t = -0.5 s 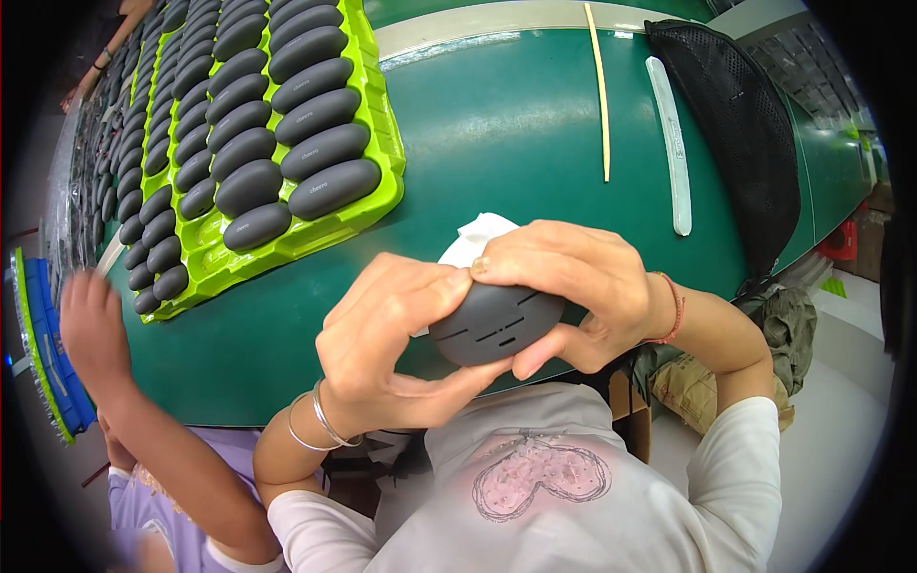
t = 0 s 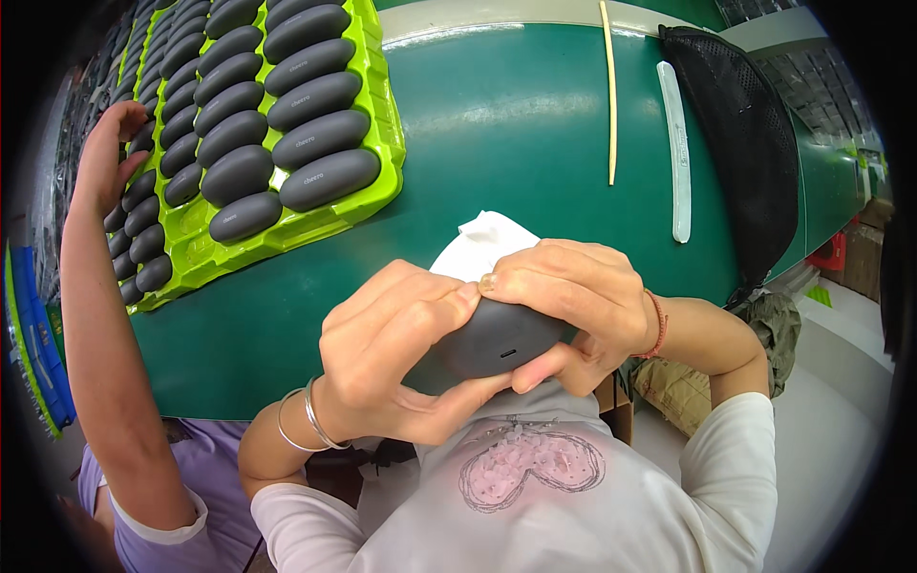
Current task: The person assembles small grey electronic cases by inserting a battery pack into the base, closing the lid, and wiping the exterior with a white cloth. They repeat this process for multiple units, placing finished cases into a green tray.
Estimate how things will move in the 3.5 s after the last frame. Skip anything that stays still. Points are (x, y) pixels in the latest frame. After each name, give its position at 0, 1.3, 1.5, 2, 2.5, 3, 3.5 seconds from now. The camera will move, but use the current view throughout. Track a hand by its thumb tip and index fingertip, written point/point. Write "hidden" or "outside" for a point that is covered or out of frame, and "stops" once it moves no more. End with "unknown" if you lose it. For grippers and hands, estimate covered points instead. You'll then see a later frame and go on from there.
grey oval electronic case: (494, 334) (502, 310) (500, 306) (498, 303) (501, 299) (497, 297) (493, 302)
left hand: (499, 358)/(478, 301) (509, 328)/(478, 276) (508, 324)/(479, 274) (508, 323)/(474, 267) (511, 332)/(474, 262) (497, 327)/(459, 265) (501, 335)/(467, 265)
right hand: (509, 396)/(496, 285) (558, 250)/(482, 269) (559, 246)/(479, 268) (554, 245)/(481, 264) (545, 251)/(485, 259) (526, 274)/(480, 255) (531, 267)/(484, 251)

